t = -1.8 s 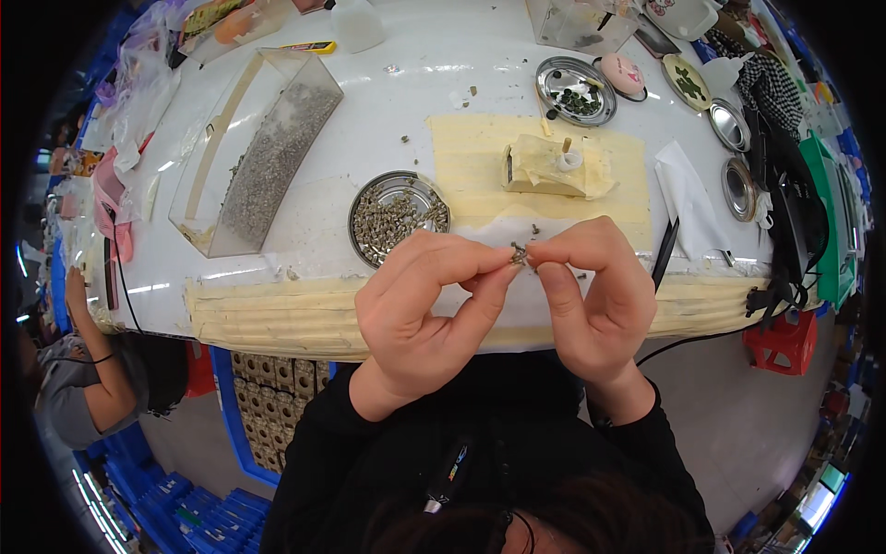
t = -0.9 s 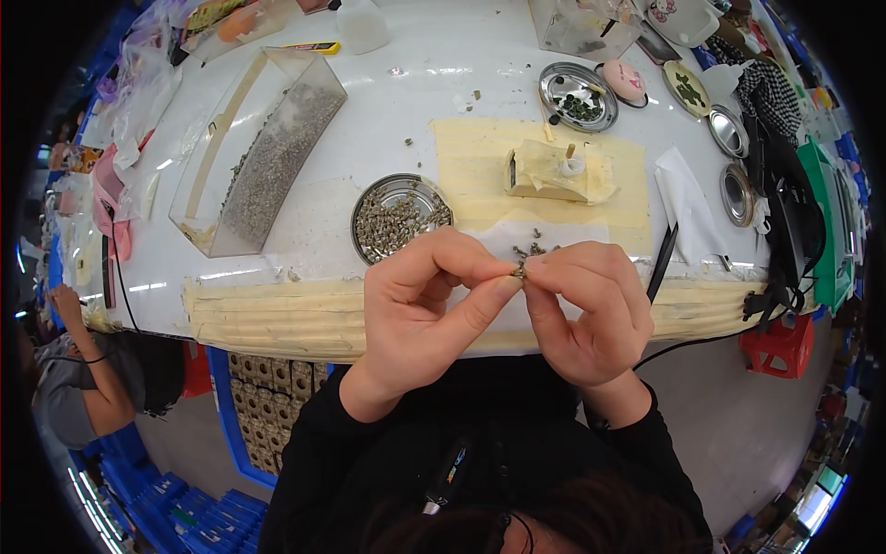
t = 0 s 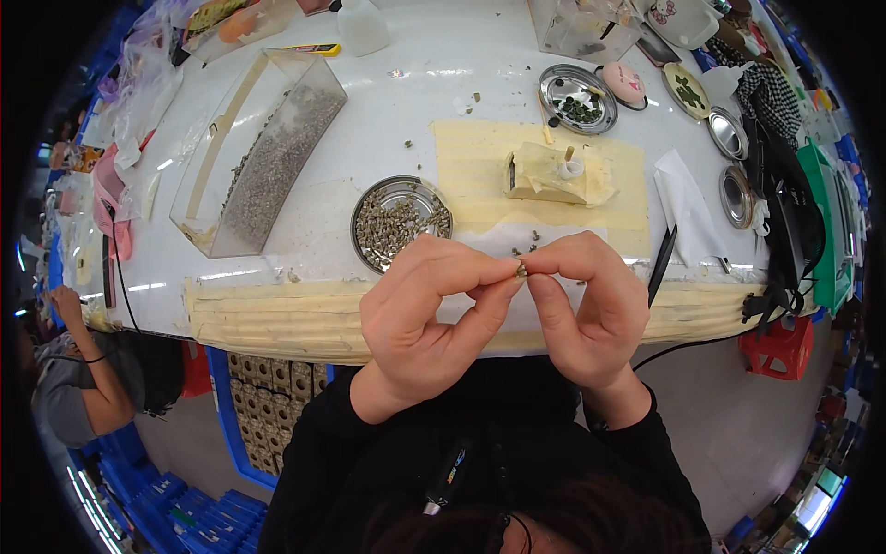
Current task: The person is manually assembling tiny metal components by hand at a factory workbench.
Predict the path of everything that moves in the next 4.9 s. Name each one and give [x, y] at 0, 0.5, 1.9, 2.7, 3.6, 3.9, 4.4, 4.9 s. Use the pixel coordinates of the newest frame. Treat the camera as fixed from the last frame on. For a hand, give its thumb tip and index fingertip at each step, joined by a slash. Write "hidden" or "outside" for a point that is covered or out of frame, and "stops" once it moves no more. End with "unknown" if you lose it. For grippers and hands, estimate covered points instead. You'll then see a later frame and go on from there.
tiny metal component: hidden hidden hidden hidden hidden [585, 281] [595, 278] [605, 275]
right hand: [525, 274]/[531, 261] [536, 275]/[527, 270] [540, 276]/[533, 276] [543, 273]/[535, 273] [556, 265]/[541, 267] [621, 262]/[607, 256] [585, 273]/[593, 268] [567, 273]/[576, 270]

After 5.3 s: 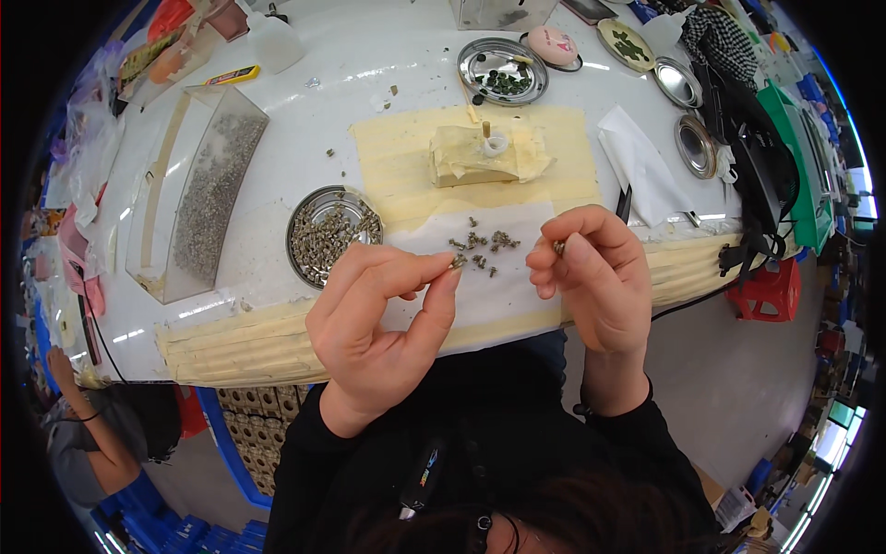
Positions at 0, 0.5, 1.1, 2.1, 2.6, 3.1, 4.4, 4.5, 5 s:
tiny metal component: [458, 260] [458, 261] [459, 263] [462, 266] [461, 267] [461, 270] [460, 280] stops
tiny metal component: [559, 248] [538, 248] [536, 240] [521, 253] [511, 251] [501, 256] stops
left hand: [445, 274]/[440, 259] [445, 274]/[439, 259] [447, 277]/[442, 262] [447, 281]/[442, 267] [443, 280]/[439, 267] [448, 280]/[440, 266] [455, 289]/[436, 278] stops
right hand: [573, 241]/[547, 226] [558, 233]/[517, 226] [554, 231]/[521, 221] [539, 242]/[506, 227] [526, 244]/[495, 232] [518, 253]/[487, 240] stops

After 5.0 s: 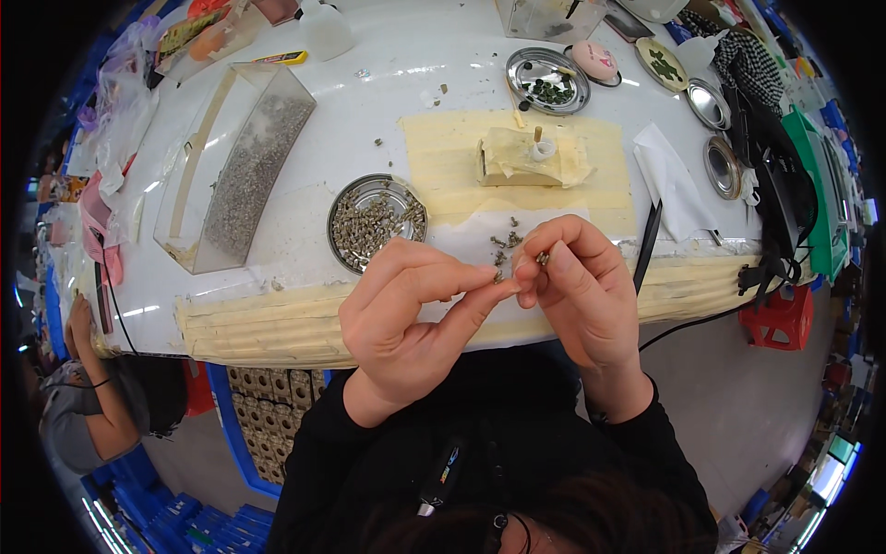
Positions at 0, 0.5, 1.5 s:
tiny metal component: [497, 277] [496, 275] [471, 276]
tiny metal component: [543, 259] [535, 263] [519, 271]
left hand: [492, 287]/[477, 274] [490, 285]/[475, 272] [473, 298]/[458, 270]
right hand: [562, 249]/[527, 240] [536, 255]/[536, 238] [523, 286]/[509, 253]

